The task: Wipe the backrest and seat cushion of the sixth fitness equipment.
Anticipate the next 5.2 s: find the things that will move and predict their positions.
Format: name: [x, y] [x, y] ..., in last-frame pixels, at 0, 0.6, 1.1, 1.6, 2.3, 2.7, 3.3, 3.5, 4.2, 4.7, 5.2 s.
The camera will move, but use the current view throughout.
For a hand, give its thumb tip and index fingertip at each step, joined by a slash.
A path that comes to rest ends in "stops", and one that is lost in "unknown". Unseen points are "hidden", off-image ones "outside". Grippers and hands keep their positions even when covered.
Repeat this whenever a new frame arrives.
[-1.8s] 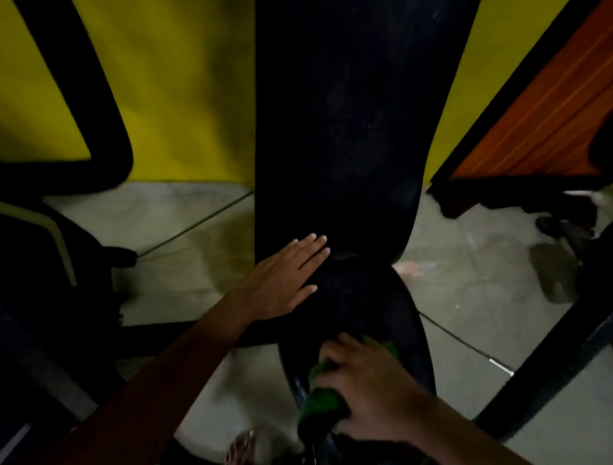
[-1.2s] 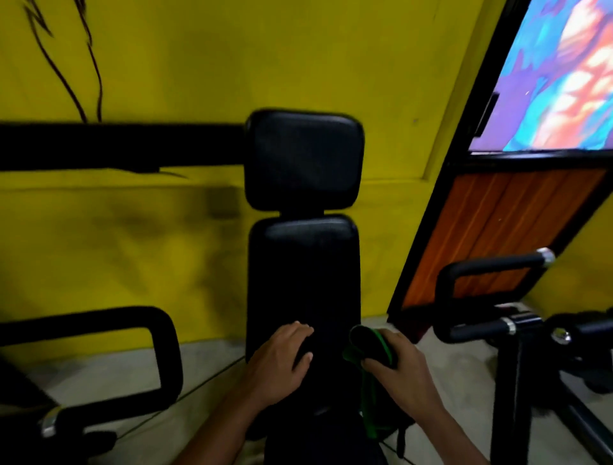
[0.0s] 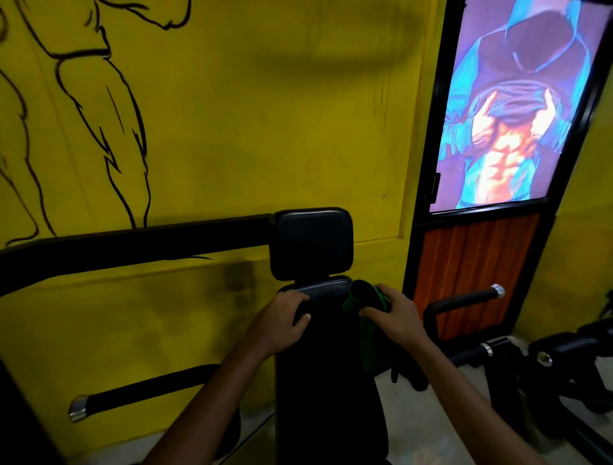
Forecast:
green and black cleaning cloth: [370, 316] [333, 232] [313, 201] [303, 204] [335, 204] [356, 257] [354, 267] [354, 267] [340, 264] [330, 253] [298, 202]
left hand: [310, 310]/[308, 292] [294, 240]/[291, 223] [294, 229]/[289, 215] [292, 228]/[278, 201] [296, 226]/[291, 208] [314, 226]/[310, 206] [315, 226]/[310, 205] [315, 227]/[312, 205] [296, 222]/[300, 207] [292, 224]/[295, 208] [288, 254]/[264, 243]
right hand: [361, 309]/[362, 293] [329, 229]/[335, 214] [306, 203]/[312, 191] [296, 205]/[302, 195] [331, 201]/[340, 195] [359, 242]/[355, 243] [358, 256]/[356, 256] [358, 257]/[363, 255] [338, 262]/[357, 259] [326, 248]/[342, 235] [290, 206]/[292, 196]

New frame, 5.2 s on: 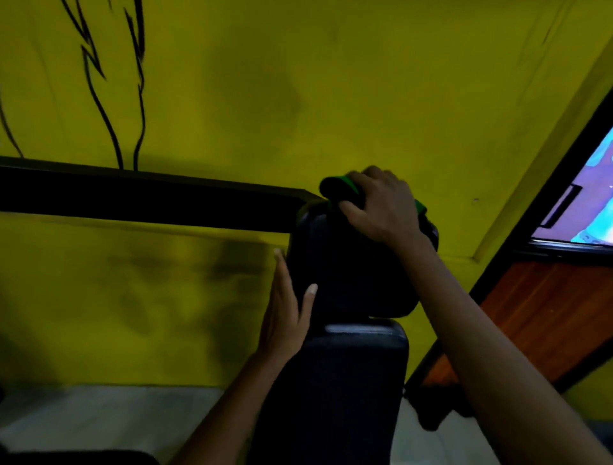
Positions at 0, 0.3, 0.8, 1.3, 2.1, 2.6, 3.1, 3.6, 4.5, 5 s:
green and black cleaning cloth: [356, 194] [352, 197] [303, 252] [295, 269] [344, 283] [379, 283] [395, 293] [383, 330] [354, 355] [386, 350]
left hand: [315, 282]/[279, 248] [312, 333]/[291, 305] [305, 346]/[282, 312] [300, 352]/[283, 320] [307, 347]/[285, 312] [312, 272]/[321, 227] [315, 274]/[318, 230] [306, 320]/[314, 279] [293, 349]/[302, 322] [331, 356]/[351, 334]
right hand: [341, 199]/[348, 179] [335, 202]/[345, 178] [295, 295]/[281, 260] [266, 308]/[270, 292] [325, 300]/[311, 273] [353, 296]/[342, 273] [374, 296]/[376, 265] [355, 350]/[374, 307] [311, 375]/[348, 331] [365, 357]/[395, 333]

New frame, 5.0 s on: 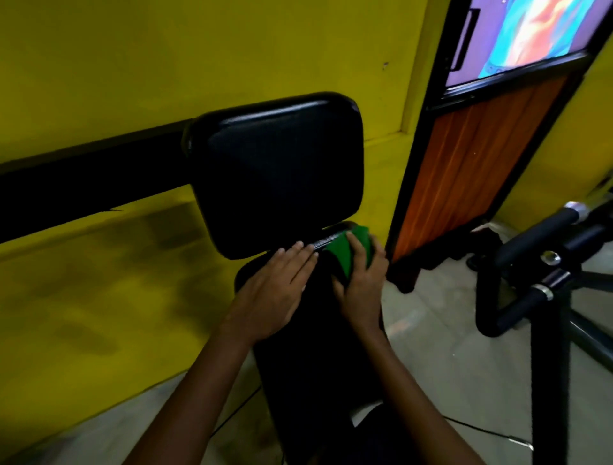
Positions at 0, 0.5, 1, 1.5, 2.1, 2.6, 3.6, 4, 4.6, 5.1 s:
green and black cleaning cloth: [349, 251] [365, 261] [366, 284] [369, 304] [379, 345] [382, 357] [372, 394] [395, 372] [342, 323] [341, 330]
left hand: [298, 283]/[309, 253] [311, 273]/[323, 240] [311, 273]/[324, 240] [322, 324]/[341, 294] [323, 325]/[339, 297] [332, 344]/[343, 316] [330, 350]/[343, 325] [339, 348]/[346, 319] [298, 292]/[299, 263] [297, 301]/[301, 271]
right hand: [332, 268]/[351, 232] [349, 276]/[373, 253] [351, 286]/[381, 265] [353, 318]/[379, 292] [366, 345]/[390, 326] [364, 364]/[389, 344] [385, 392]/[398, 394] [389, 364]/[412, 352] [334, 326]/[334, 295] [335, 324]/[333, 300]

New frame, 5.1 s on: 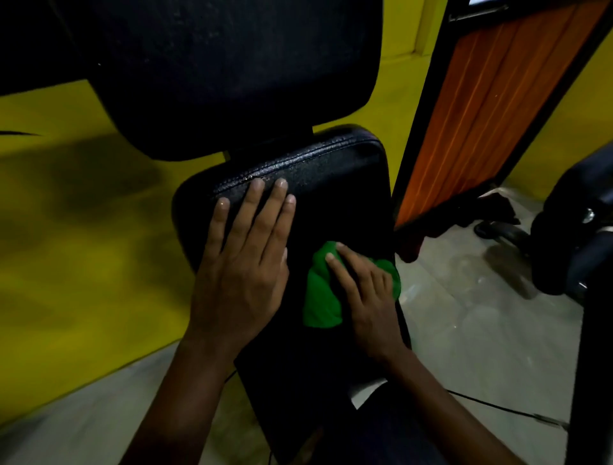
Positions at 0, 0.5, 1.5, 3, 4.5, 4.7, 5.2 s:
green and black cleaning cloth: [343, 286] [339, 318] [353, 330] [351, 397] [277, 259] [260, 269] [259, 321]
left hand: [276, 242]/[281, 191] [273, 265]/[285, 218] [302, 322]/[315, 286] [307, 344]/[328, 308] [188, 202]/[227, 166] [193, 193]/[229, 166] [207, 195]/[230, 170]
right hand: [335, 277]/[331, 241] [335, 320]/[337, 285] [333, 339]/[365, 300] [371, 379]/[387, 395] [258, 271]/[243, 215] [243, 280]/[228, 229] [237, 333]/[211, 294]

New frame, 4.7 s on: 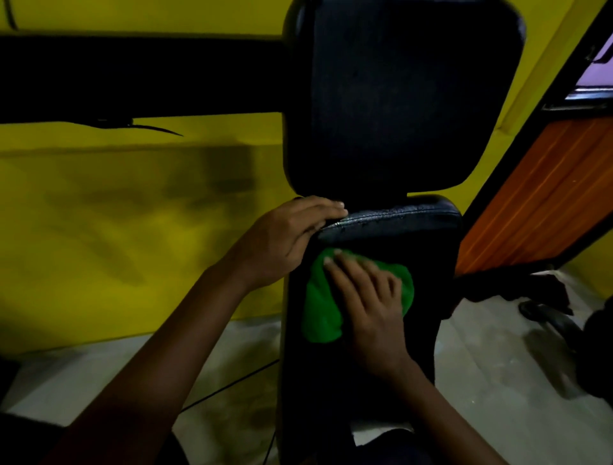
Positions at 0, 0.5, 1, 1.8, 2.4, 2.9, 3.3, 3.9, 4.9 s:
green and black cleaning cloth: [347, 292] [332, 331] [328, 339] [328, 369] [330, 385] [326, 403] [322, 409] [314, 445] [326, 435]
left hand: [313, 222]/[343, 209] [323, 226]/[342, 211] [335, 256]/[358, 229] [330, 279]/[347, 245] [326, 320]/[334, 281] [311, 330]/[322, 302] [307, 348]/[313, 319] [308, 373]/[320, 348] [309, 375]/[326, 353]
right hand: [329, 296]/[332, 255] [312, 335]/[301, 299] [306, 346]/[293, 313] [312, 375]/[296, 348] [310, 393]/[302, 363] [309, 409]/[299, 384] [305, 415]/[297, 391] [294, 453]/[321, 414] [338, 415]/[358, 416]

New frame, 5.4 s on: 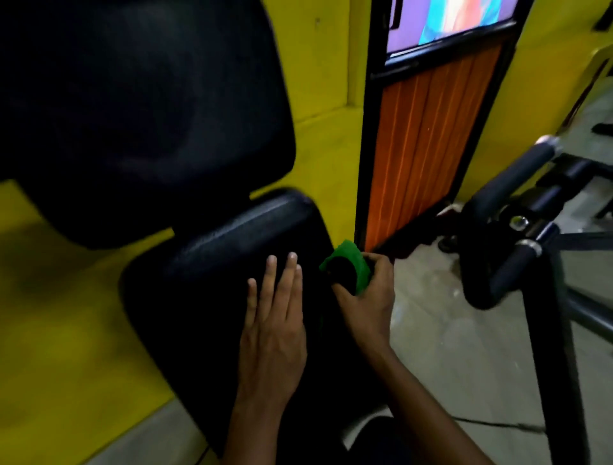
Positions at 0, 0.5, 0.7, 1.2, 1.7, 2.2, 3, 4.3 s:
green and black cleaning cloth: [345, 270] [346, 259] [334, 224] [335, 247] [353, 279] [353, 286] [369, 325] [388, 372]
left hand: [292, 312]/[295, 262] [300, 225]/[290, 181] [300, 225]/[292, 179] [311, 245]/[306, 199] [315, 256]/[313, 212] [324, 282]/[331, 243] [331, 309]/[345, 273] [342, 335]/[354, 303]
right hand: [328, 278]/[354, 256] [335, 236]/[336, 236] [322, 199]/[319, 198] [329, 221]/[327, 229] [344, 255]/[341, 261] [347, 264]/[344, 271] [353, 302]/[353, 312] [377, 352]/[377, 360]

